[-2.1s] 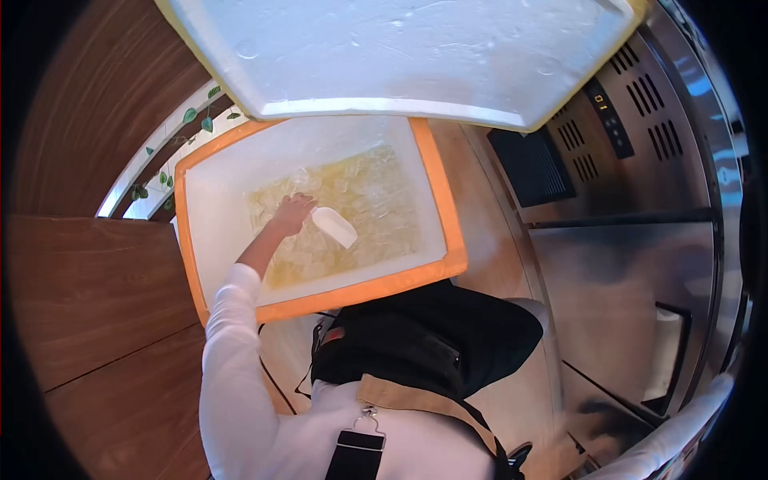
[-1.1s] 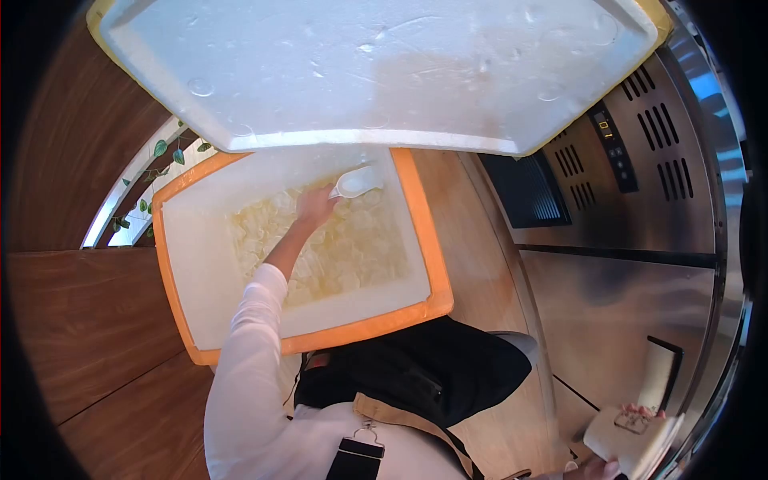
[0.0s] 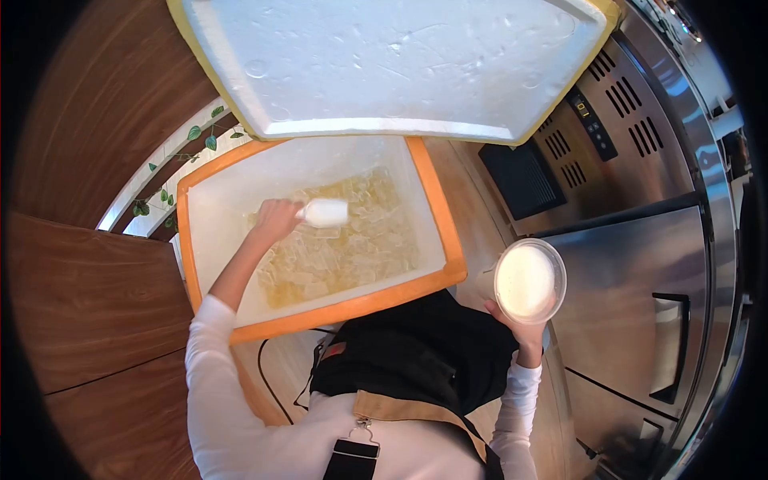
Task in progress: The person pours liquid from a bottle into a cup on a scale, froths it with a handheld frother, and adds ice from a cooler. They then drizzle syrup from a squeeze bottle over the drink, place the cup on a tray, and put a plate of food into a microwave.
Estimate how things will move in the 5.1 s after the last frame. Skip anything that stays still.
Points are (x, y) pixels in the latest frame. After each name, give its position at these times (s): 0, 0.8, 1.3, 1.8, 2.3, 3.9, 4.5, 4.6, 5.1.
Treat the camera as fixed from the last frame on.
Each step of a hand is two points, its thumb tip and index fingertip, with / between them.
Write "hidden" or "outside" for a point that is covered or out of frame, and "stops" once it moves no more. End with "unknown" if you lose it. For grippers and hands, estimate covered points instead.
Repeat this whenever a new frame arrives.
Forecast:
white plastic ice scoop: (324, 212) (359, 172) (349, 180) (358, 186) (326, 193) hidden hidden hidden hidden
clear plastic cup with milky drink: (528, 281) (542, 280) (467, 233) (455, 228) (507, 228) hidden hidden hidden hidden
yellow foam cooler lid: (390, 60) (390, 60) (390, 60) (390, 60) (390, 60) hidden (311, 232) (312, 225) (339, 208)
left hand: (306, 220)/(301, 212) (344, 192)/(338, 186) (295, 204)/(293, 179) (283, 202)/(283, 161) (290, 232)/(290, 218) unknown
right hand: (483, 306)/(518, 259) (504, 297)/(534, 259) (441, 261)/(467, 217) (429, 260)/(455, 205) (467, 266)/(498, 206) unknown

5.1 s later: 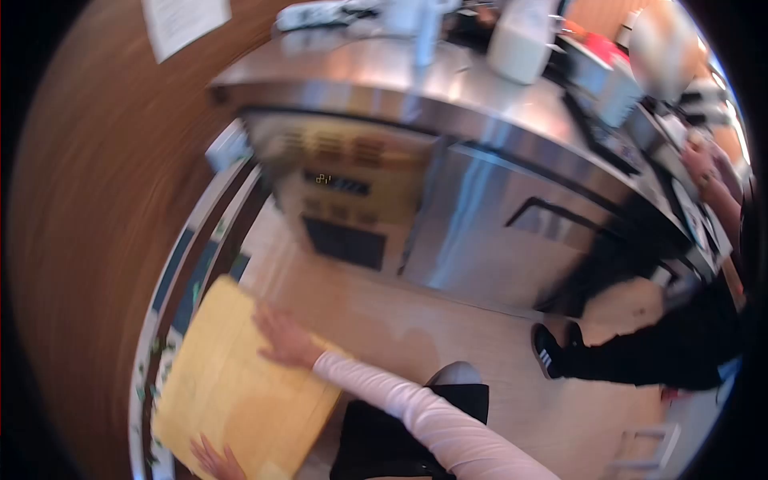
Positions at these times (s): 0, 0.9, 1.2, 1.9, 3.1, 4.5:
yellow foam cooler lid: (246, 386) (257, 336) stops
squeeze bottle of brown syrup: hidden (666, 64) (666, 64) (659, 72) hidden (571, 60)
left hand: (224, 446)/(201, 434) (647, 180)/(627, 198) unknown

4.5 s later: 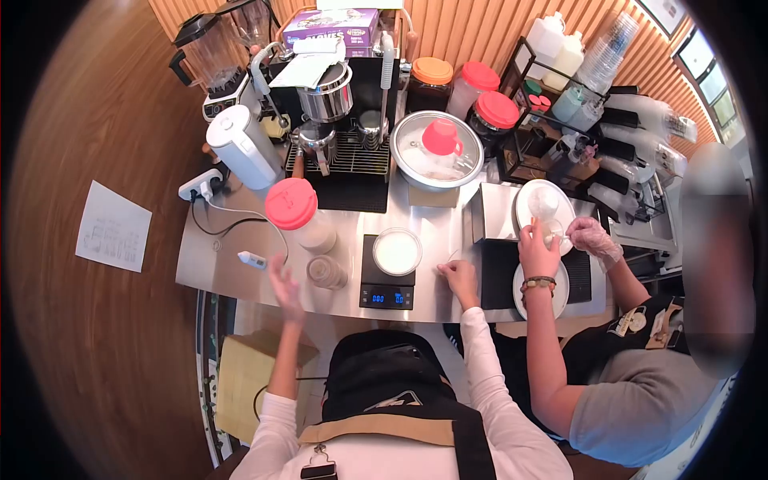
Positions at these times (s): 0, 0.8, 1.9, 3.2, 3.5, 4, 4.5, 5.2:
squeeze bottle of brown syrup: (325, 272) (325, 272) (341, 263) (422, 216) (419, 212) (422, 206) (418, 195) (412, 200)
left hand: (306, 274)/(274, 252) (297, 260)/(277, 237) (320, 275)/(335, 245) (412, 225)/(443, 177) (436, 246)/(416, 192) (439, 231)/(415, 193) (435, 223)/(408, 183) (422, 230)/(396, 189)
right hand: (438, 267)/(445, 269) (454, 299)/(463, 293) (458, 316)/(466, 303) (400, 264)/(427, 208) (403, 264)/(434, 206) (410, 261)/(436, 202) (408, 246)/(431, 184) (388, 259)/(400, 201)

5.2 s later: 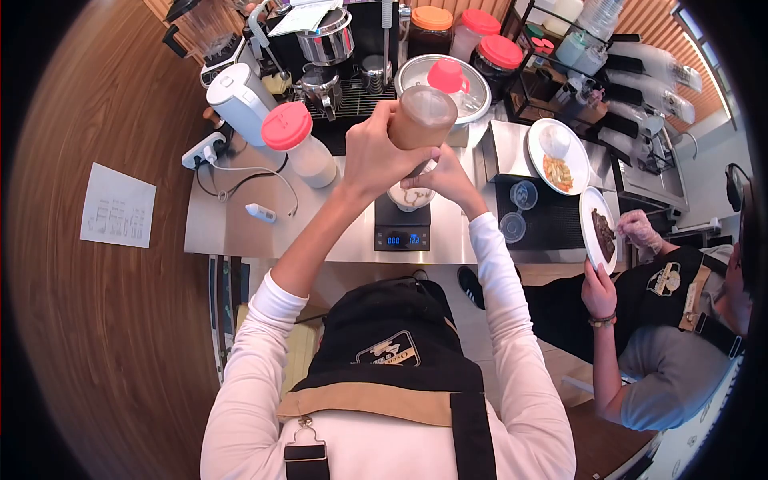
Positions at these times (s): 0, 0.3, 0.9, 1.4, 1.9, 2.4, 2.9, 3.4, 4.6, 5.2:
squeeze bottle of brown syrup: (422, 122) (405, 135) (388, 120) (411, 122) (408, 134) (429, 126) (409, 129) (424, 124) (413, 124) (403, 126)
left hand: (435, 150)/(405, 110) (427, 148)/(394, 119) (417, 135)/(376, 109) (430, 148)/(393, 112) (429, 150)/(394, 119) (440, 152)/(411, 113) (438, 147)/(401, 113) (446, 142)/(416, 104) (437, 150)/(405, 107) (426, 153)/(391, 112)
right hand: (401, 189)/(409, 131) (407, 197)/(418, 134) (407, 175)/(417, 107) (401, 184)/(408, 119) (405, 198)/(409, 137) (407, 185)/(412, 132) (423, 185)/(432, 120) (416, 184)/(436, 122) (406, 186)/(433, 128) (403, 188)/(431, 123)

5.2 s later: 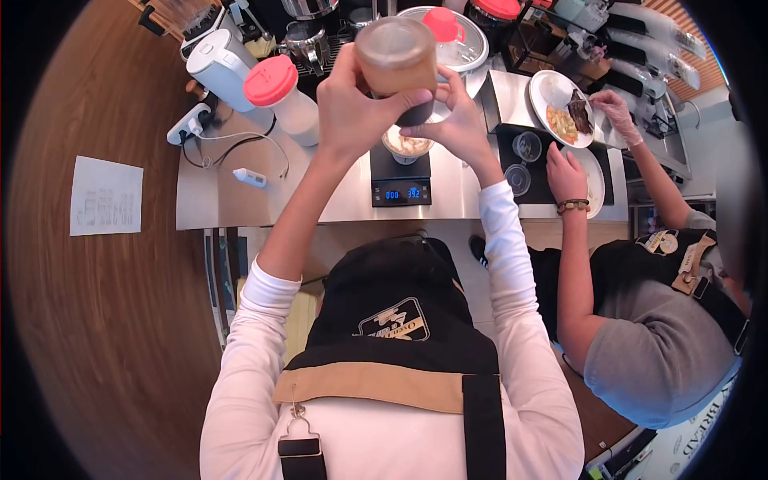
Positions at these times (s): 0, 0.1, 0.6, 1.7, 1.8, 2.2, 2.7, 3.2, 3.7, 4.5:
squeeze bottle of brown syrup: (397, 67) (361, 81) (333, 117) (332, 173) (331, 180) (342, 205) (348, 235) (446, 260) outside outside
thin squeeze bottle cap with strap: hidden hidden hidden (460, 151) (464, 152) (408, 180) (376, 227) (466, 249) hidden hidden
left hand: (425, 93)/(383, 52) (398, 99)/(352, 64) (343, 110)/(317, 101) (302, 163)/(336, 168) (301, 171)/(334, 175) (310, 192)/(343, 191) (322, 220)/(353, 221) (428, 221)/(463, 242) (529, 170)/(539, 176) (521, 151)/(530, 162)
right hand: (400, 134)/(428, 66) (390, 140)/(405, 67) (379, 148)/(370, 82) (463, 163)/(465, 159) (463, 159)/(466, 155) (409, 212)/(411, 202) (393, 265)/(396, 265) (425, 281)/(503, 229) outside (657, 68)/(664, 73)

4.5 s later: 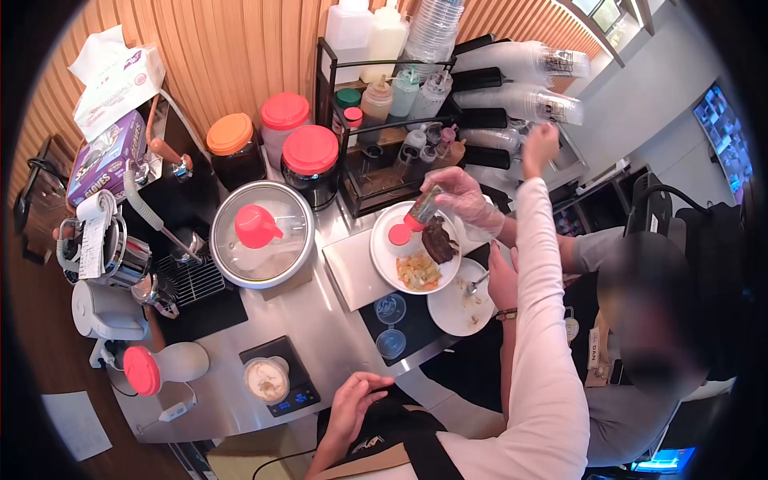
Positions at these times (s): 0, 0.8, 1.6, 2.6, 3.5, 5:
clear plastic cup with milky drink: (268, 379) (268, 379) (268, 379) (277, 370) (258, 396) hidden
clear plastic cup lid: hidden hidden (374, 335) (271, 377) (257, 392) hidden
left hand: (364, 380)/(378, 378) (365, 375)/(377, 376) (353, 442)/(327, 427) (288, 385)/(270, 360) (275, 434)/(220, 413) unknown
right hand: (522, 128)/(532, 126) (463, 183)/(460, 167) (376, 369)/(381, 324) (271, 378)/(280, 352) (266, 396)/(265, 360) unknown

